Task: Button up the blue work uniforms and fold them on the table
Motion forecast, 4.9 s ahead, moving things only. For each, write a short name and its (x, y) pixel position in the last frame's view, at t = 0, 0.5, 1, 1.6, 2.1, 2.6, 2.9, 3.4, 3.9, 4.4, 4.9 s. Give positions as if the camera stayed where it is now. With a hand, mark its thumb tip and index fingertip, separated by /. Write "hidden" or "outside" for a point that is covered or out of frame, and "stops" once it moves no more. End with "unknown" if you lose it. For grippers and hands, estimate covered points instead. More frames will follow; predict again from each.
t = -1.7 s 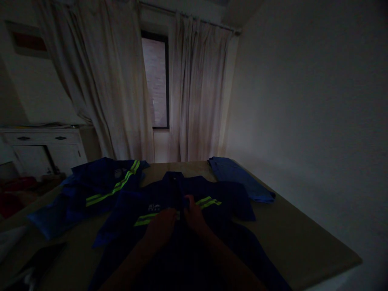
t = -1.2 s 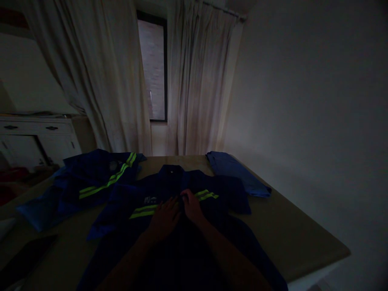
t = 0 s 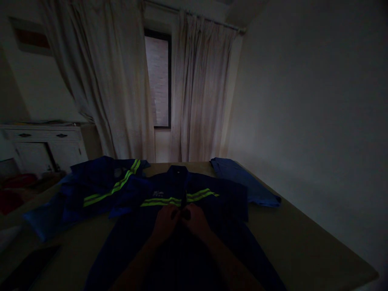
dark blue work shirt with neon stripes: (181, 230) (180, 230) (180, 229) (182, 230) (181, 221) (180, 223) (179, 223) (180, 222) (182, 211) stops
left hand: (179, 212)/(180, 213) (176, 209)/(178, 210) (177, 207)/(177, 208) (174, 220)/(183, 209) (175, 207)/(181, 203) (180, 214)/(180, 220) (177, 211)/(177, 216) (175, 212)/(178, 212) (179, 209)/(184, 205) (181, 216)/(180, 224) (182, 214)/(179, 223)
right hand: (181, 218)/(182, 214) (181, 217)/(181, 214) (182, 212)/(180, 215) (188, 210)/(185, 207) (189, 227)/(182, 220) (179, 236)/(181, 228) (180, 233)/(180, 228) (183, 227)/(182, 224) (178, 238)/(182, 227) (188, 236)/(187, 231) (182, 243)/(182, 233)

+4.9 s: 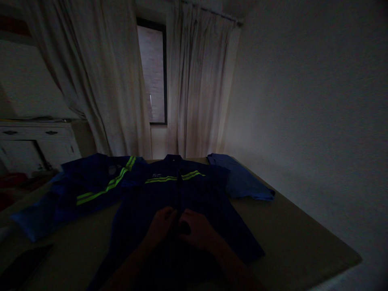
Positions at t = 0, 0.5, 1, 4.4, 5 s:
dark blue work shirt with neon stripes: (179, 208) (179, 207) (180, 208) (176, 222) (178, 221)
left hand: (178, 210)/(175, 219) (177, 209)/(175, 217) (184, 234)/(191, 219) unknown
right hand: (178, 237)/(179, 228) (180, 230)/(178, 230) (194, 200)/(194, 198) (174, 208)/(174, 202) (178, 200)/(179, 203)

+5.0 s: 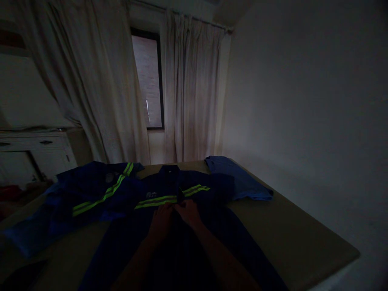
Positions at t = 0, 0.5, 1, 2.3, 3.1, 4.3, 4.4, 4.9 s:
left hand: (171, 214)/(176, 209) (173, 214)/(175, 214) (173, 213)/(176, 214) (171, 213)/(174, 215) (172, 210)/(174, 209) (173, 210)/(170, 217) stops
right hand: (177, 206)/(178, 209) (177, 213)/(178, 209) (180, 215)/(179, 211) (178, 213)/(177, 212) (176, 216)/(175, 213) stops

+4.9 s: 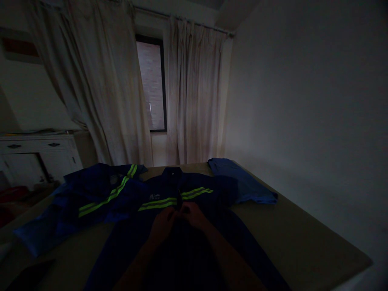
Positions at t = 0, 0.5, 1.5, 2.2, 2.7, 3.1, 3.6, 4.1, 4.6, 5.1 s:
left hand: (176, 212)/(175, 217) (176, 213)/(175, 217) (173, 206)/(178, 199) (172, 221)/(177, 215) (179, 231)/(182, 229) (176, 236)/(176, 236) (174, 234)/(175, 235) stops
right hand: (178, 216)/(180, 215) (178, 210)/(179, 211) (183, 227)/(179, 223) (172, 243)/(180, 223) (188, 216)/(184, 214) (179, 232)/(180, 228) (182, 228)/(181, 233) (182, 231)/(179, 231) (180, 234)/(178, 232) (181, 235)/(178, 233)

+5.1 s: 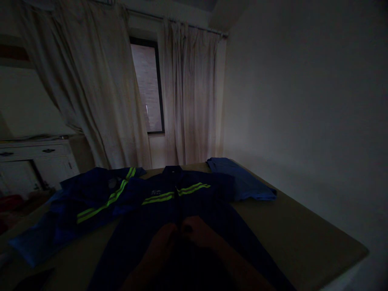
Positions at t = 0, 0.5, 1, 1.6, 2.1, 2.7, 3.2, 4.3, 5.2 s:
dark blue work shirt with neon stripes: (179, 225) (179, 225) (179, 224) (179, 225) (179, 225) (179, 226) (178, 216) stops
left hand: (175, 234)/(177, 239) (173, 238)/(179, 235) (173, 239)/(179, 238) (178, 235)/(178, 231) (177, 238)/(179, 232) (179, 234)/(182, 221) (168, 215)/(174, 212) (174, 248)/(178, 248) (175, 249)/(178, 249)
right hand: (182, 236)/(179, 234) (181, 236)/(178, 233) (180, 237)/(179, 235) (179, 238)/(179, 233) (180, 233)/(178, 231) (186, 230)/(180, 224) (187, 229)/(182, 226) (181, 242)/(185, 240) (184, 246)/(187, 247)

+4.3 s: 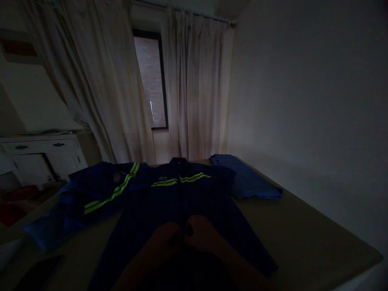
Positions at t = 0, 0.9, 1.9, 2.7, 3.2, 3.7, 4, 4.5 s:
dark blue work shirt with neon stripes: (182, 212) (182, 212) (182, 211) (181, 211) (180, 211) (180, 211) (179, 212) (181, 230)
left hand: (175, 243)/(179, 242) (176, 243)/(180, 244) (178, 244)/(181, 245) (179, 240)/(180, 241) (178, 241)/(177, 238) (178, 231)/(178, 234) (177, 233)/(179, 220) (168, 231)/(172, 223)
right hand: (182, 237)/(186, 235) (185, 241)/(188, 242) (187, 244)/(188, 244) (186, 244)/(183, 240) (182, 244)/(182, 241) (182, 229)/(179, 227) (180, 224)/(184, 208) (192, 253)/(196, 252)

